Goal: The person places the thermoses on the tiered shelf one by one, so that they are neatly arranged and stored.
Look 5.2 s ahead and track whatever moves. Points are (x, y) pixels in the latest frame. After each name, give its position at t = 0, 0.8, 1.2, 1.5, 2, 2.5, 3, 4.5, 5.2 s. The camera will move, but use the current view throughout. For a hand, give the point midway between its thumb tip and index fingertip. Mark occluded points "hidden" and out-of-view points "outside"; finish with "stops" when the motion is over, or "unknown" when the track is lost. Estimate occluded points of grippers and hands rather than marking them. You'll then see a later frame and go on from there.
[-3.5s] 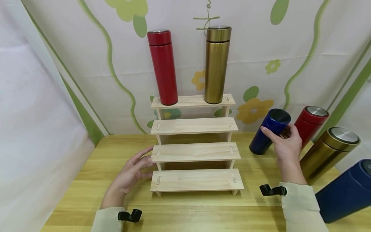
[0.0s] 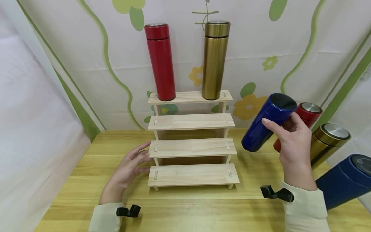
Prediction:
glossy royal blue thermos: (267, 122) (266, 122) (264, 123) (264, 123) (261, 121) (244, 120) (219, 111) (172, 92) (162, 92)
right hand: (273, 114) (275, 114) (272, 114) (271, 113) (269, 111) (247, 109) (219, 97) (169, 73) (158, 73)

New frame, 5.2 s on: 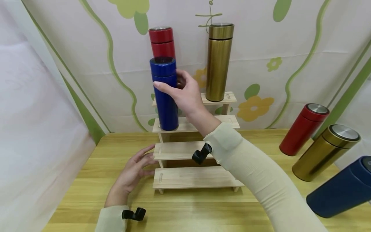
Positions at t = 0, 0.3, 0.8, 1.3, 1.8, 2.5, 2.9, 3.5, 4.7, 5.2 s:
right hand: (162, 75) (161, 76) (159, 76) (160, 76) (159, 77) (171, 84) (189, 98) (222, 132) (295, 133) unknown

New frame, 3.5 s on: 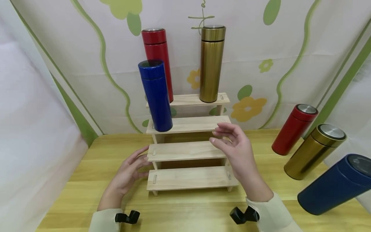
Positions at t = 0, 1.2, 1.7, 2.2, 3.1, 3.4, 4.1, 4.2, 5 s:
matte navy blue thermos: (335, 184) (335, 184) (335, 184) (335, 184) (338, 183) (339, 184) (329, 176) (327, 175) (311, 169)
right hand: (216, 132) (285, 133) unknown

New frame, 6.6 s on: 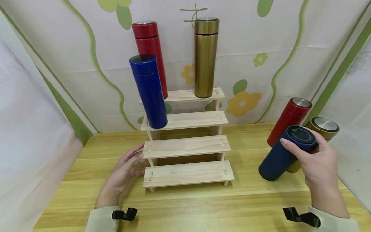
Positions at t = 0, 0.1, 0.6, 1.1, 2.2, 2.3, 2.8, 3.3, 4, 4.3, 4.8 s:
matte navy blue thermos: (285, 153) (285, 153) (286, 153) (286, 153) (284, 145) (283, 141) (264, 114) (239, 100) (213, 86) stops
right hand: (295, 135) (294, 135) (295, 136) (297, 140) (301, 130) (298, 126) (276, 96) (245, 75) (213, 58) (209, 60) (209, 58)

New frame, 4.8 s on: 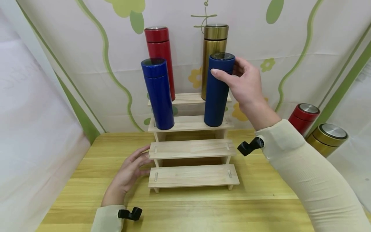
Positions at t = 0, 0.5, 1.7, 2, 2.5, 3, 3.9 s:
right hand: (218, 63) (219, 63) (220, 64) (228, 67) (239, 90) (245, 114) (260, 125)

